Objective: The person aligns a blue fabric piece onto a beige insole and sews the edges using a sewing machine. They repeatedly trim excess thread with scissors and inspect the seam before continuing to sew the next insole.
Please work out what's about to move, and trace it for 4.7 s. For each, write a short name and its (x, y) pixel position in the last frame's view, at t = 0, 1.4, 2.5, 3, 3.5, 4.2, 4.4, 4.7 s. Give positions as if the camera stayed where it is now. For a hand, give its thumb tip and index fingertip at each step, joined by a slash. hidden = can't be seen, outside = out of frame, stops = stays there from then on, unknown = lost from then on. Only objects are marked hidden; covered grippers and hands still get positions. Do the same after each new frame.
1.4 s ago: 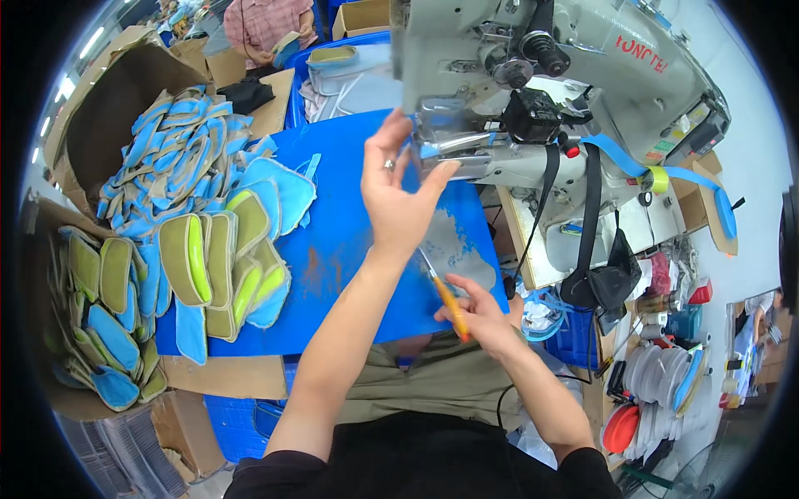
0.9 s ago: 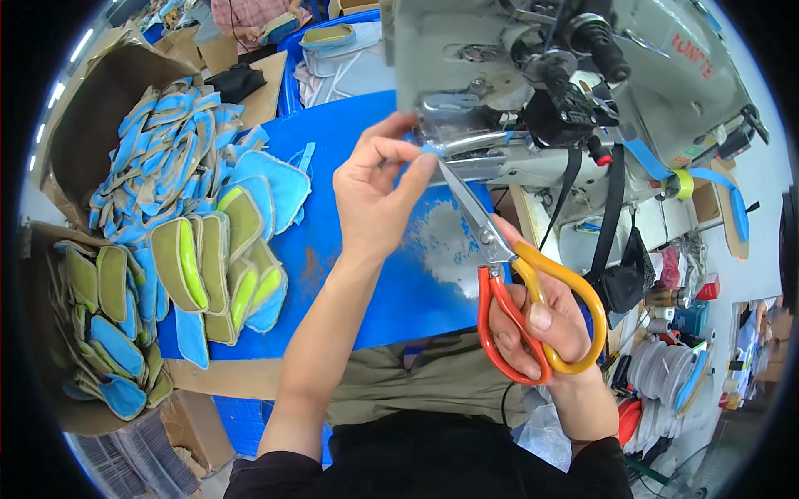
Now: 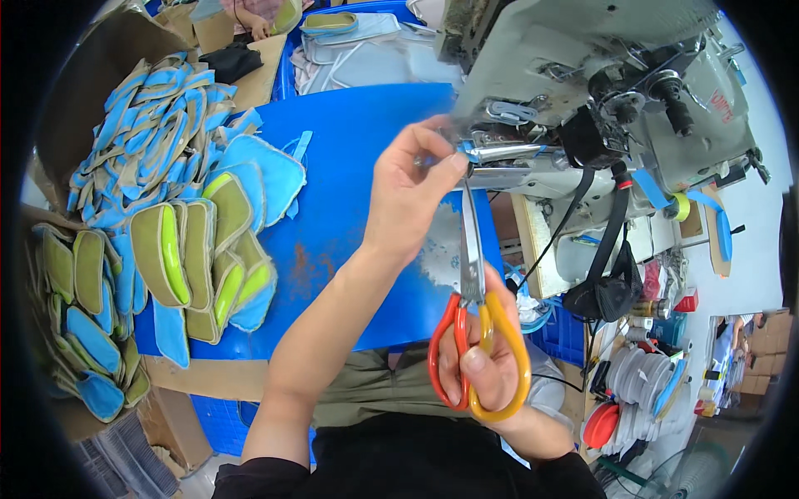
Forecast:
scissors with orange and red handles: (473, 299) (442, 267) stops
blue and beige zippered fabric loop: hidden (155, 135) (416, 314) (409, 312) (391, 317) (343, 309) (345, 315) (339, 318)
left hand: (463, 158)/(451, 156) (133, 167)/(131, 164) (273, 288)/(281, 280) (301, 267)/(298, 264) (318, 291)/(357, 286) (253, 255)/(279, 220) (328, 296)/(337, 262) (314, 295)/(323, 263)
right hand: (461, 349)/(478, 265) (456, 313)/(457, 297) (538, 300)/(519, 327) (525, 317)/(495, 311) (458, 323)/(439, 320) (396, 345)/(385, 306) (383, 349)/(383, 319) (376, 358)/(380, 342)

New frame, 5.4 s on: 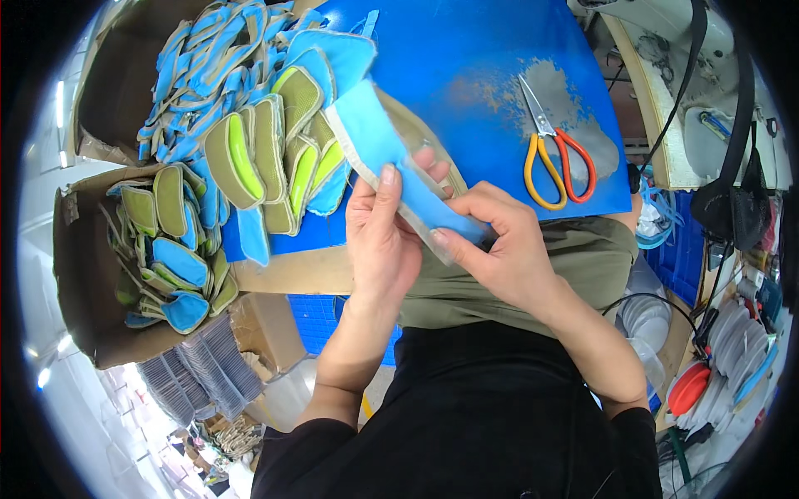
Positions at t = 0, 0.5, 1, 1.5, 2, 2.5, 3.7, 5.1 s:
blue and beige zippered fabric loop: (402, 172) (403, 172) (405, 173) (407, 177) (402, 212) (419, 192) (436, 198) (414, 193)
left hand: (385, 169)/(403, 149) (414, 177)/(406, 147) (419, 177)/(408, 138) (412, 175)/(407, 140) (309, 114)/(327, 96) (318, 107)/(332, 90) (275, 152)/(288, 121) (420, 194)/(398, 156)
right hand: (443, 237)/(446, 216) (449, 228)/(469, 230) (447, 211)/(459, 193) (452, 207)/(451, 201) (483, 307)/(486, 294) (524, 285)/(533, 277) (558, 251)/(559, 243) (451, 221)/(456, 220)

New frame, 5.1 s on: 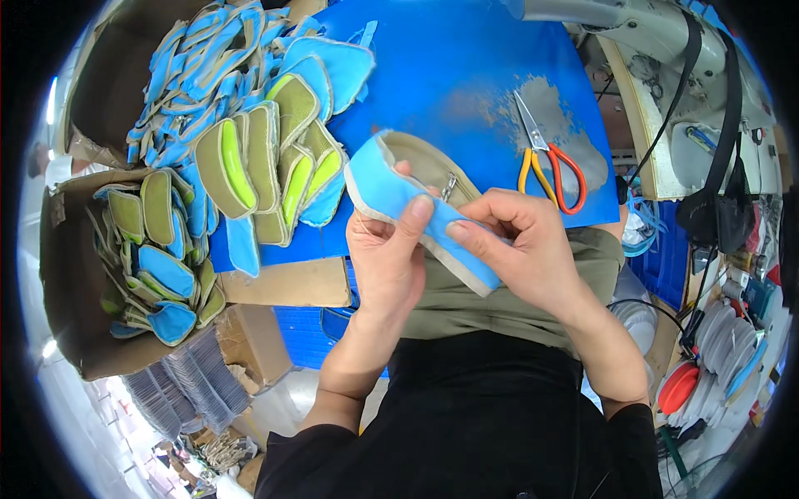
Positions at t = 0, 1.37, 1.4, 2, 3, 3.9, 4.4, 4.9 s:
blue and beige zippered fabric loop: (418, 206) (438, 229) (442, 232) (421, 283) (465, 242) (474, 232) (473, 239) (482, 250)
olive mesh panel with lime stripe: (226, 168) (246, 163) (250, 161) (265, 151) (469, 185) (493, 205) (488, 218) (493, 214)
left hand: (425, 206)/(402, 169) (228, 186)/(220, 187) (228, 184)/(221, 185) (243, 173)/(241, 161) (454, 230)/(436, 216) (449, 215)/(428, 211) (435, 227)/(419, 232) (446, 216)/(427, 212)
right hand: (456, 233)/(459, 232) (502, 285)/(484, 281) (503, 292)/(483, 288) (478, 332)/(452, 324) (514, 238)/(519, 231) (521, 237)/(540, 238) (514, 240)/(545, 242) (529, 244)/(516, 225)

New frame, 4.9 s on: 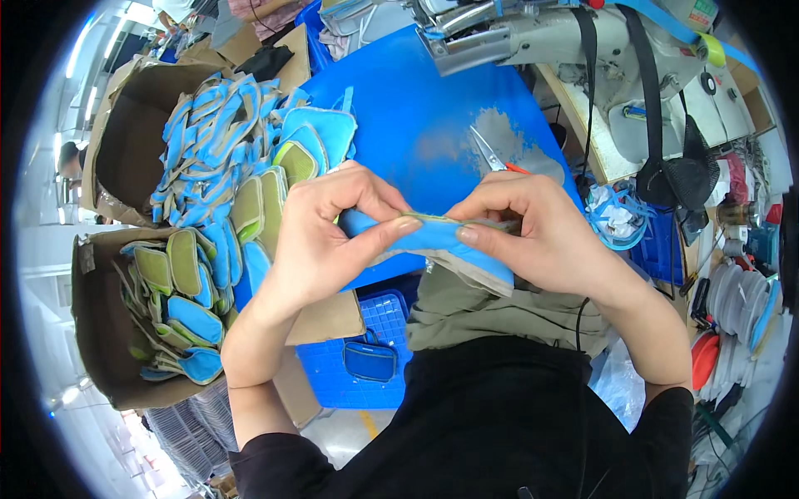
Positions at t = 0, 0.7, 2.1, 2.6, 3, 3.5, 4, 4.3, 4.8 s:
blue and beige zippered fabric loop: (434, 246) (419, 205) (431, 93) (432, 131) (346, 105) (304, 41) (456, 143) (439, 125) (408, 126)
olive mesh panel with lime stripe: (433, 218) (434, 242) (438, 102) (420, 89) (431, 92) (443, 91) (404, 71) (487, 78) (487, 78)
left hand: (407, 227)/(391, 225) (398, 149)/(379, 128) (385, 40)/(368, 20) (461, 213)/(464, 215) (306, 181)/(294, 159) (200, 77)/(221, 32) (508, 309)/(524, 259) (406, 128)/(389, 97) (412, 82)/(395, 80)
right hand: (467, 235)/(458, 225) (457, 189)/(445, 183) (456, 56)/(447, 61) (466, 121)/(458, 105) (482, 132)/(485, 115) (494, 129)/(498, 117) (487, 176)/(477, 178) (485, 197)/(497, 197) (421, 215)/(432, 195)

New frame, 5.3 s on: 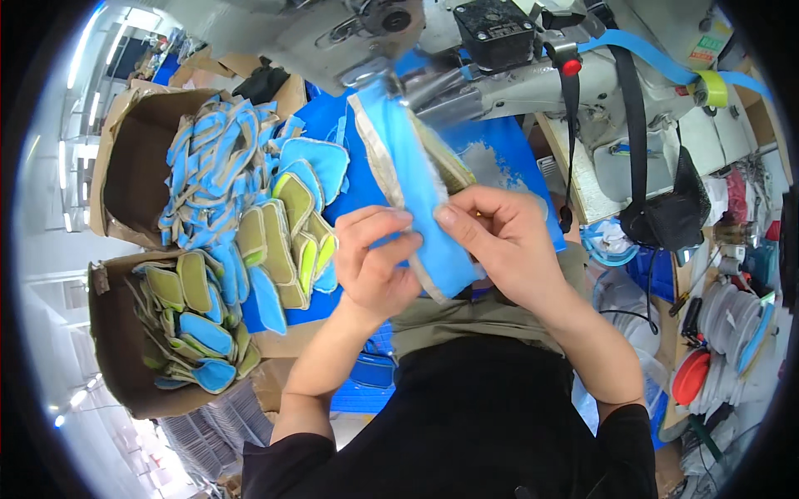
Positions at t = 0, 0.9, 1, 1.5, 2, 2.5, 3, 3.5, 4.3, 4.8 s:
blue and beige zippered fabric loop: (415, 193) (427, 212) (429, 211) (424, 213) (421, 215) (423, 215) (419, 215) (421, 217) (414, 194) (398, 198)
olive mesh panel with lime stripe: (447, 162) (413, 139) (415, 138) (420, 147) (447, 165) (447, 165) (447, 165) (447, 165) (442, 152) (435, 143)
left hand: (411, 235)/(406, 237) (453, 296)/(461, 275) (452, 296)/(460, 275) (453, 293)/(462, 277) (461, 290)/(471, 279) (463, 298)/(472, 281) (465, 299)/(472, 290) (465, 300)/(473, 288) (350, 121)/(346, 120) (400, 160)/(397, 140)
right hand: (443, 218)/(442, 230) (438, 161)/(431, 182) (440, 153)/(428, 183) (432, 190)/(431, 194) (457, 247)/(452, 238) (470, 279)/(469, 266) (431, 186)/(440, 169) (428, 184)/(428, 174) (432, 189)/(430, 196) (409, 201)/(414, 205)

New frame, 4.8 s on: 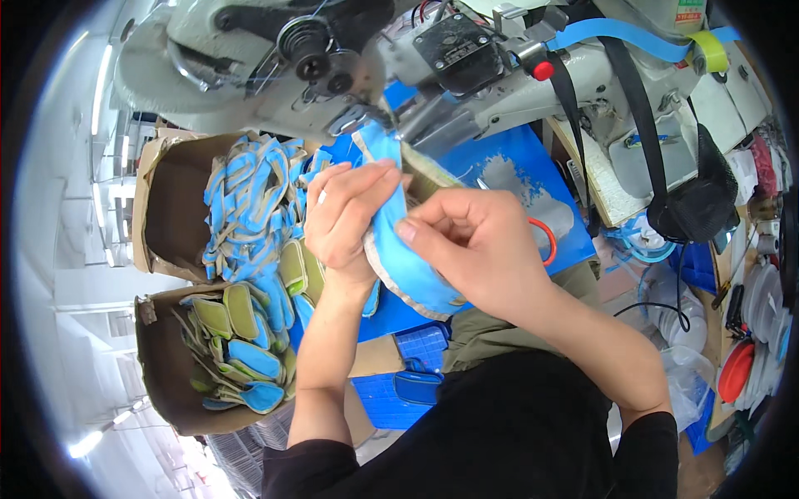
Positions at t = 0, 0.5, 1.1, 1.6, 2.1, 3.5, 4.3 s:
blue and beige zippered fabric loop: (402, 231) (402, 217) (412, 210) (393, 207) (406, 201) (400, 187) (380, 199)
olive mesh panel with lime stripe: (427, 175) (429, 185) (428, 180) (416, 170) (420, 165) hidden (405, 175)
left hand: (402, 193)/(394, 176) (415, 220)/(408, 200) (432, 227)/(431, 201) (406, 189)/(389, 167) (419, 187)/(412, 170) (418, 186)/(411, 176) (397, 182)/(380, 164)
right hand: (409, 234)/(417, 236) (444, 218)/(438, 202) (451, 223)/(445, 217) (421, 191)/(420, 186) (425, 190)/(423, 180) (419, 182)/(425, 174) (406, 184)/(418, 172)

